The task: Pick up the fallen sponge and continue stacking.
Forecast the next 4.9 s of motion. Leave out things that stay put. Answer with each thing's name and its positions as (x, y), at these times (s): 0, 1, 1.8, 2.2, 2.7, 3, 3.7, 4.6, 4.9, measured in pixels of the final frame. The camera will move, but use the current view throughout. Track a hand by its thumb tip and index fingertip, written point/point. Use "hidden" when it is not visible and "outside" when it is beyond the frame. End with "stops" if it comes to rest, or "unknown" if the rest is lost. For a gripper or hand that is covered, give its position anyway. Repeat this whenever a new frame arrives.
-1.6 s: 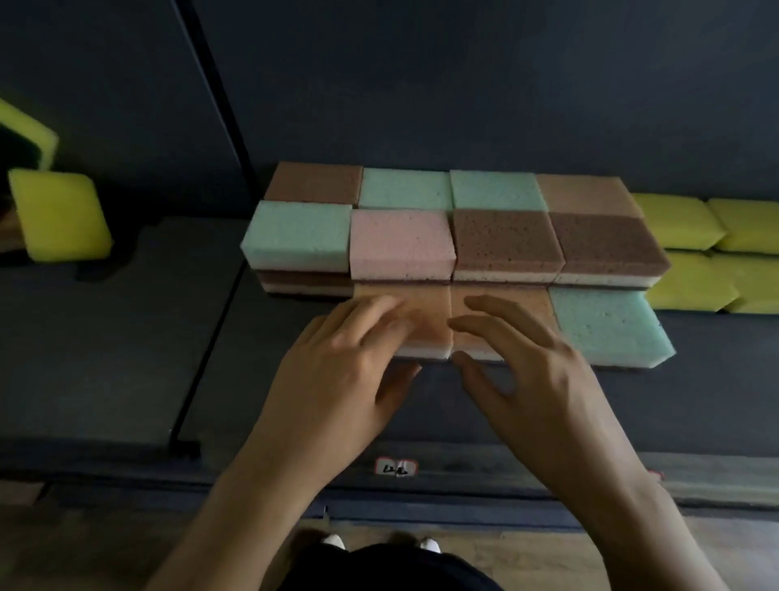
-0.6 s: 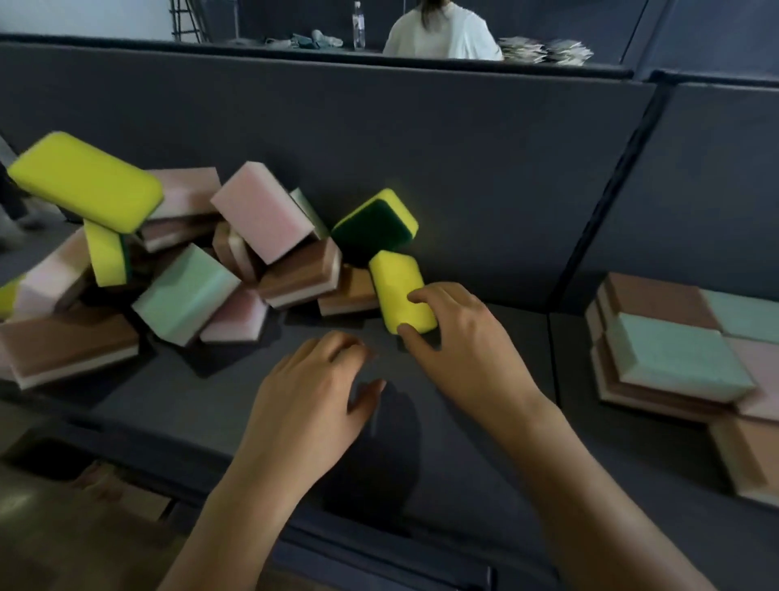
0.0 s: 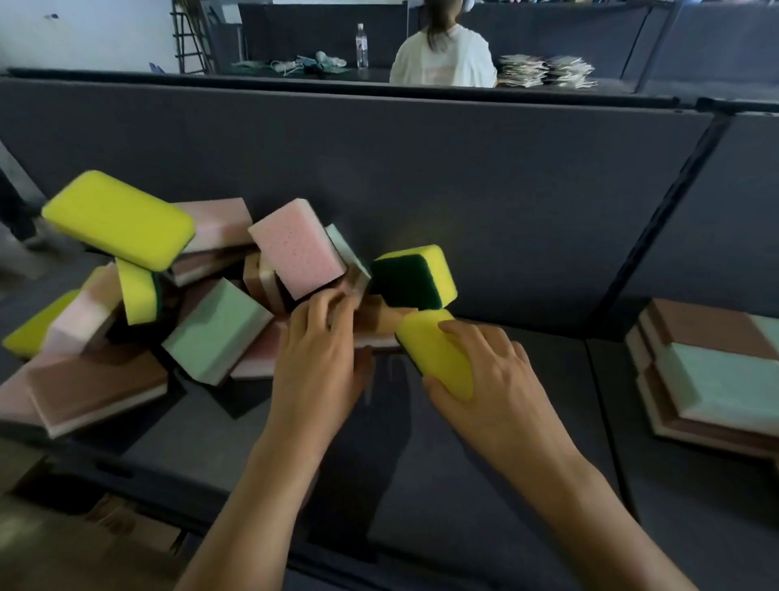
yellow sponge with green scouring pad: (438, 351) (599, 440) outside outside outside outside outside outside outside
brown-topped layered sponge: (335, 331) (450, 393) (630, 493) (667, 500) (708, 523) (686, 523) stops
left hand: (360, 355)/(352, 297) (467, 447)/(457, 391) outside/(724, 532) outside outside outside outside outside outside
right hand: (428, 379)/(442, 321) (591, 486)/(617, 417) outside outside outside outside outside outside outside

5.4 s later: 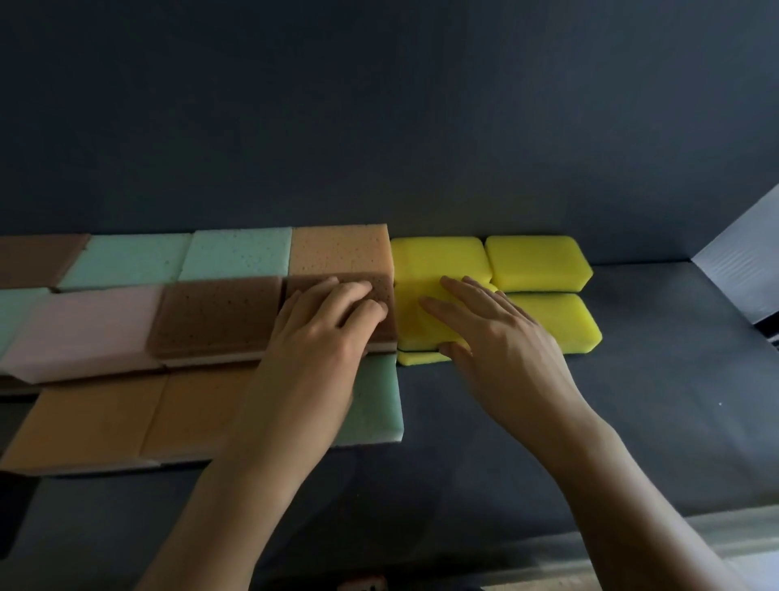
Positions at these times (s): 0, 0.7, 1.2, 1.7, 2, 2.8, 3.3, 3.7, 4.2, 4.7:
left hand: (344, 354)/(376, 312) (56, 507)/(51, 433) outside outside outside outside outside outside outside outside
right hand: (443, 353)/(428, 303) (103, 500)/(78, 428) outside outside outside (80, 478)/(38, 424) (83, 471)/(39, 424) (79, 467)/(33, 425) (26, 491)/outside outside

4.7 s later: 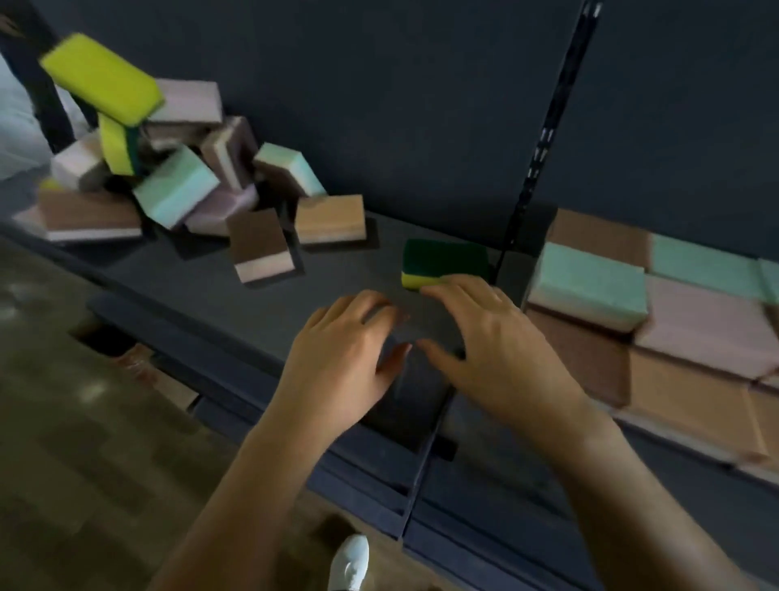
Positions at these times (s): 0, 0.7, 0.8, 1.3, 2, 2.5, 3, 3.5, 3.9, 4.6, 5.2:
yellow sponge with green scouring pad: (444, 263) (383, 284) (385, 295) (527, 376) outside outside outside outside outside outside outside
tan layered sponge: (330, 218) (347, 219) (351, 225) (442, 295) (671, 384) (661, 384) stops
left hand: (400, 347)/(397, 318) (346, 243)/(351, 201) (346, 240)/(352, 212) (432, 335)/(451, 281) (681, 435)/(729, 379) outside outside outside outside outside outside
right hand: (420, 339)/(423, 283) (353, 307)/(386, 226) (350, 319)/(388, 249) (478, 395)/(546, 327) (757, 540)/outside outside outside outside outside outside outside

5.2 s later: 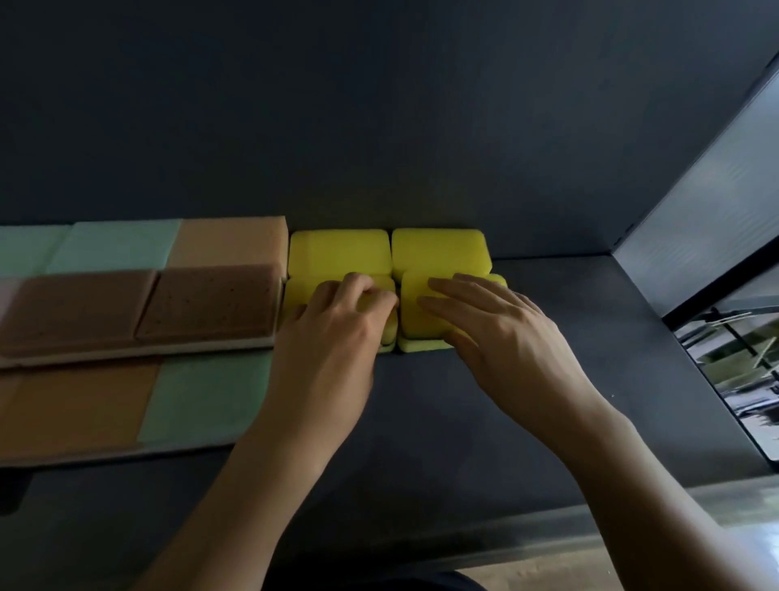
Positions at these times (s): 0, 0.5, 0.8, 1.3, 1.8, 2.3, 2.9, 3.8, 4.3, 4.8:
tan layered sponge: outside outside outside outside outside outside outside outside (104, 416) (157, 390)
left hand: (360, 346)/(386, 302) (361, 350)/(382, 306) (363, 351)/(382, 308) (360, 349)/(381, 307) (367, 352)/(381, 309) (177, 426)/(170, 375) outside outside (65, 472)/(80, 341) (75, 385)/(110, 325)
right hand: (455, 335)/(426, 301) (457, 331)/(422, 316) (454, 327)/(423, 316) (456, 331)/(422, 315) (438, 349)/(414, 314) (225, 401)/(208, 340) outside outside (113, 481)/(105, 388) (172, 443)/(176, 364)

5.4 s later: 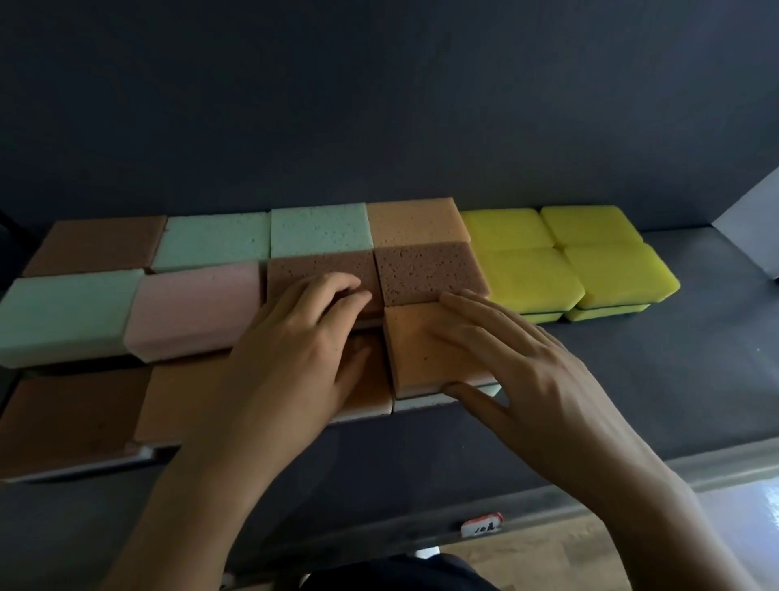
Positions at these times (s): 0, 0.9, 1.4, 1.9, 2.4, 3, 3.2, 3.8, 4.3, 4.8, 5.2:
mint green layered sponge: outside outside outside outside outside outside outside outside (83, 470) (144, 458) (165, 497)
pink and brown layered sponge: outside outside outside outside outside outside outside outside (12, 418) (52, 412) outside
left hand: (355, 351)/(358, 297) (95, 560)/(72, 504) outside outside outside outside outside outside outside (27, 550)/outside (135, 575)/(120, 422)
right hand: (446, 389)/(438, 324) (141, 567)/(81, 502) outside outside outside outside outside outside (50, 537)/(91, 394) (109, 525)/(157, 371) (126, 579)/(173, 418)

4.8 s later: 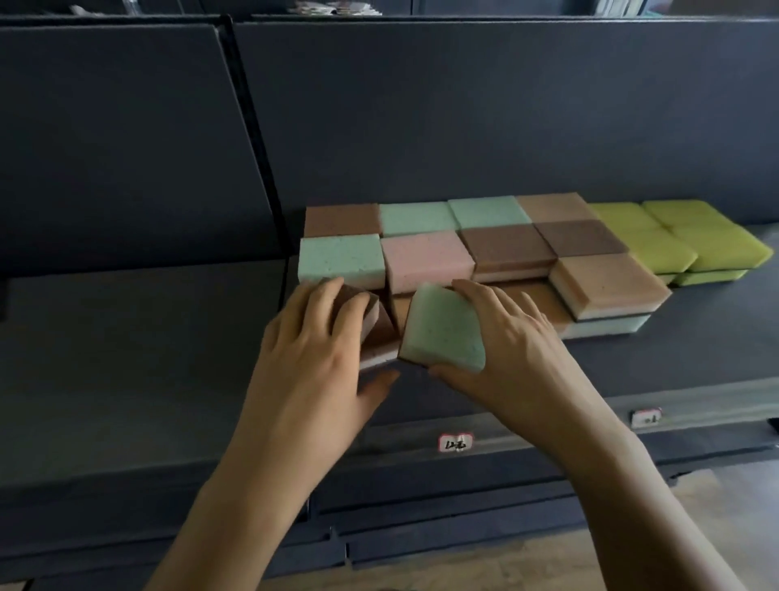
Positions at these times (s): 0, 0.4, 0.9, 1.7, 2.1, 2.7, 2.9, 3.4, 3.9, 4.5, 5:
mint green layered sponge: (446, 328) (463, 351) (482, 339) (534, 296) (540, 294) (539, 291) (540, 290) (543, 284) stops
pink and brown layered sponge: (353, 314) (320, 332) (320, 332) (320, 332) (320, 332) (320, 332) (320, 332) (320, 332) (341, 320) (359, 320) (431, 314)
left hand: (388, 376)/(359, 305) (433, 411)/(430, 305) (456, 380)/(466, 297) (522, 337)/(518, 277) (521, 336)/(518, 279) (517, 326)/(525, 271) (516, 336)/(527, 273) (534, 329)/(529, 270) (392, 359)/(339, 292) (364, 362)/(334, 290) (408, 358)/(398, 286)
right hand: (425, 369)/(450, 274) (446, 399)/(460, 305) (477, 386)/(490, 292) (583, 328)/(586, 258) (585, 323)/(586, 268) (588, 322)/(588, 266) (588, 321)/(586, 266) (586, 318)/(583, 261) (432, 311)/(417, 260) (390, 351)/(363, 272) (450, 310)/(444, 279)

